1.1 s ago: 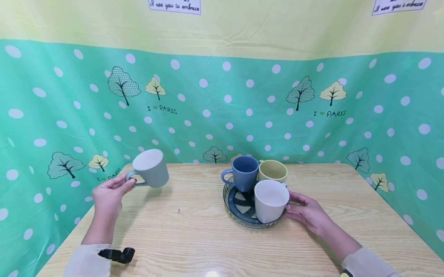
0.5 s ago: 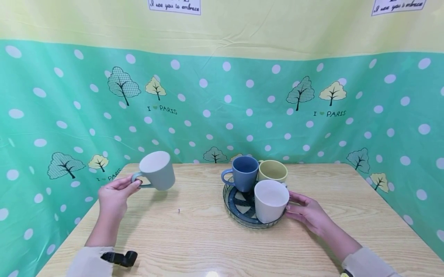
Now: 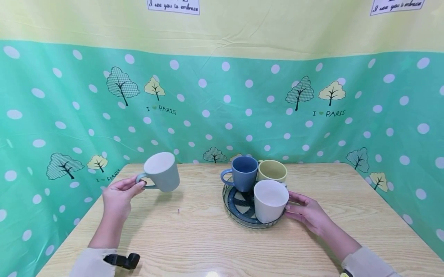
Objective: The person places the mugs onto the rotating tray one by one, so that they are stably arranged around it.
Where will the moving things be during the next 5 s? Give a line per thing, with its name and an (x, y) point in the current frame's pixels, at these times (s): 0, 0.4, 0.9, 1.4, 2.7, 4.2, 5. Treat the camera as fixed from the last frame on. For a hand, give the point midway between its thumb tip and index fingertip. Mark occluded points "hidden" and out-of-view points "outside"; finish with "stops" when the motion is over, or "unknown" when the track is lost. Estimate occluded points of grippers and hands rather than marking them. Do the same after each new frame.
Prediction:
pale green mug with white inside: (162, 172) (167, 173) (175, 175) (183, 179) (204, 185) (234, 187) (237, 189)
left hand: (136, 180) (141, 181) (149, 183) (157, 186) (179, 190) (215, 196) (221, 203)

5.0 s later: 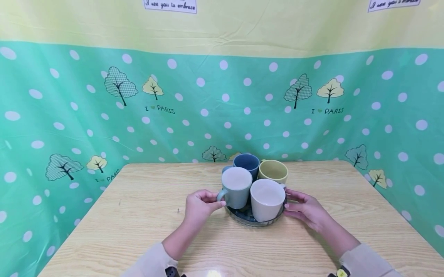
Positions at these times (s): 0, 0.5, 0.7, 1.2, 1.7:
white mug: (267, 200) (265, 201) (264, 201) (261, 201) (257, 201)
yellow mug: (274, 172) (274, 174) (275, 175) (277, 178) (278, 181)

